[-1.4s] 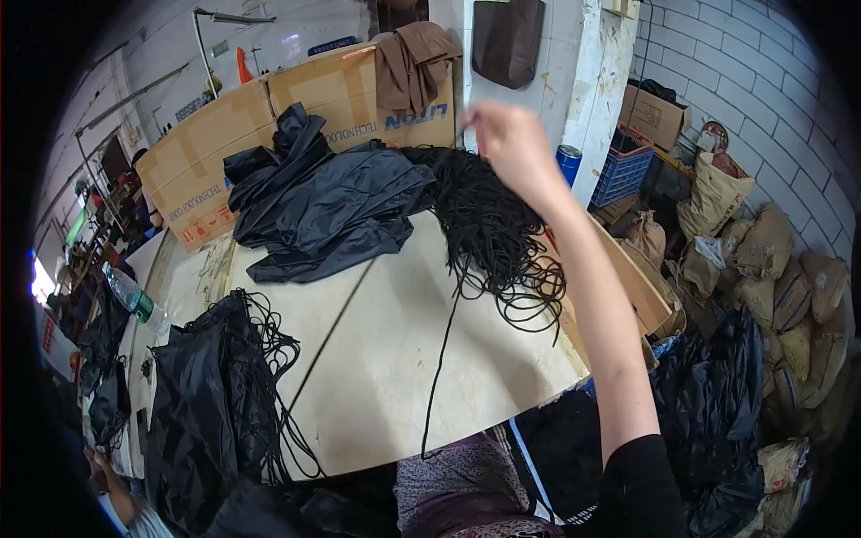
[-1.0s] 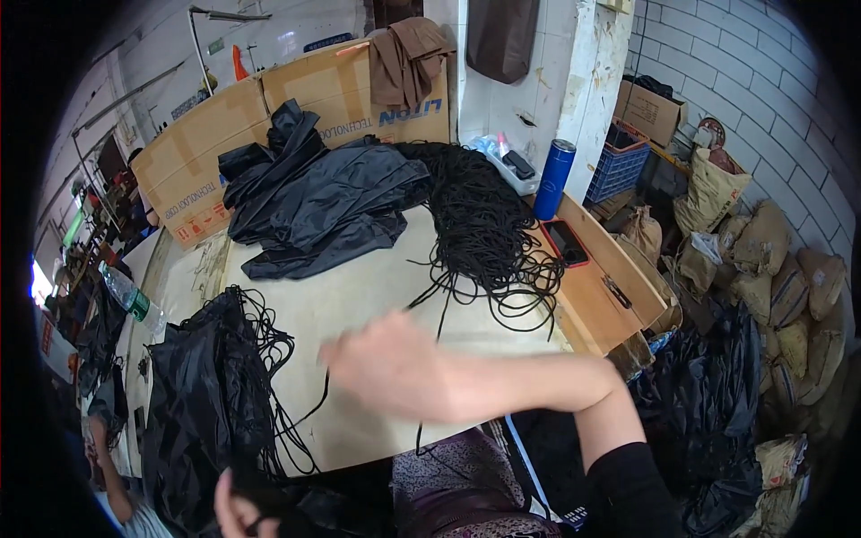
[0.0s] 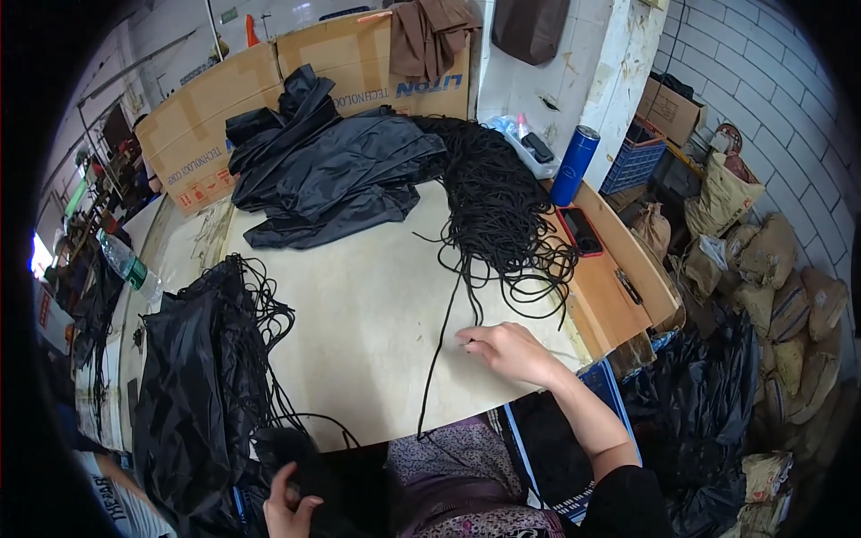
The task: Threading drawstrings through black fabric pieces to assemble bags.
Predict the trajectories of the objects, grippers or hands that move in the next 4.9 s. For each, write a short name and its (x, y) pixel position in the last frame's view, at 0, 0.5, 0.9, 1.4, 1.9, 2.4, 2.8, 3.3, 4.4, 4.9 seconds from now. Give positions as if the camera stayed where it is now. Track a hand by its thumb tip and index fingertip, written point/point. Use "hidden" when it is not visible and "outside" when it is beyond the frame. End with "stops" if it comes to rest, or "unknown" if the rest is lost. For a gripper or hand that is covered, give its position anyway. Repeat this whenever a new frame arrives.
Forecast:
black fabric bag: (316, 482) (351, 463) (351, 464) (350, 463) (351, 457) stops
black drawstring: (437, 350) (437, 350) (435, 335) (398, 278) (418, 268) (366, 303) (372, 333) (370, 335) (368, 336) (380, 354)
thin metal threading needle: hidden (400, 460) (404, 447) (377, 445) (413, 444) (412, 429) (420, 426) (419, 427) (409, 427) hidden
left hand: (313, 500)/(299, 466) (429, 462)/(425, 450) (407, 448)/(409, 442) (386, 450)/(390, 441) (406, 441)/(411, 434) (414, 429)/(421, 427) (428, 430)/(431, 429) (427, 432)/(431, 435) (426, 431)/(424, 443) (427, 431)/(427, 433)
right hand: (470, 343)/(468, 342) (410, 457)/(402, 450) (422, 399)/(414, 393) (428, 275)/(427, 269) (345, 274)/(350, 268) (400, 393)/(388, 383) (426, 421)/(418, 414) (419, 422)/(416, 415) (402, 423)/(397, 415) (464, 389)/(465, 387)

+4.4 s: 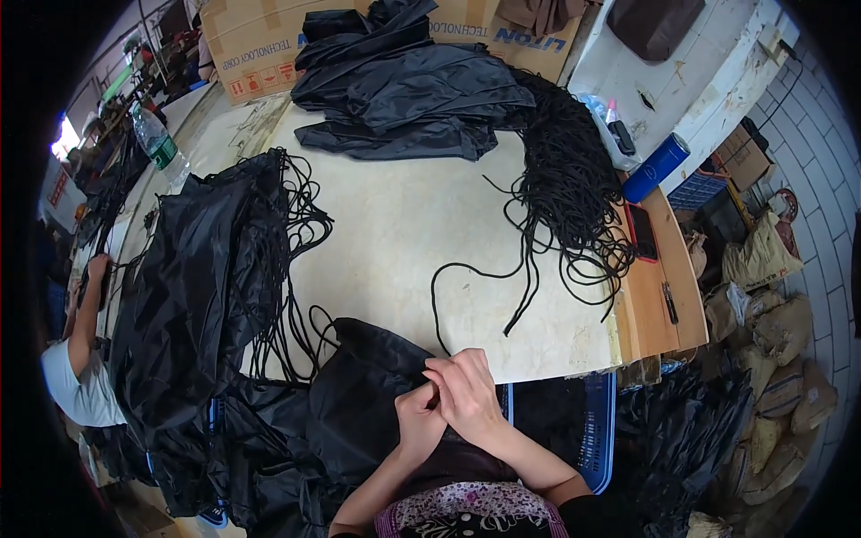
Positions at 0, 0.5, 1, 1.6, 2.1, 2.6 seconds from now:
black fabric bag: (366, 393) (363, 396) (365, 389) (381, 371) (389, 365) (387, 365)
black drawstring: (441, 269) (455, 293) (507, 299) (508, 312) (521, 322) (518, 322)
thin metal threading needle: (436, 379) hidden hidden (471, 390) (515, 386) (495, 382)
left hand: (449, 387)/(443, 399) (449, 387)/(448, 389) (446, 388)/(449, 382) (423, 381)/(423, 379) (429, 378)/(434, 368) (431, 383)/(432, 375)
right hand: (432, 374)/(432, 364) (524, 357)/(522, 355) (464, 378)/(453, 369) (461, 387)/(456, 387) (467, 382)/(467, 374) (464, 390)/(452, 377)

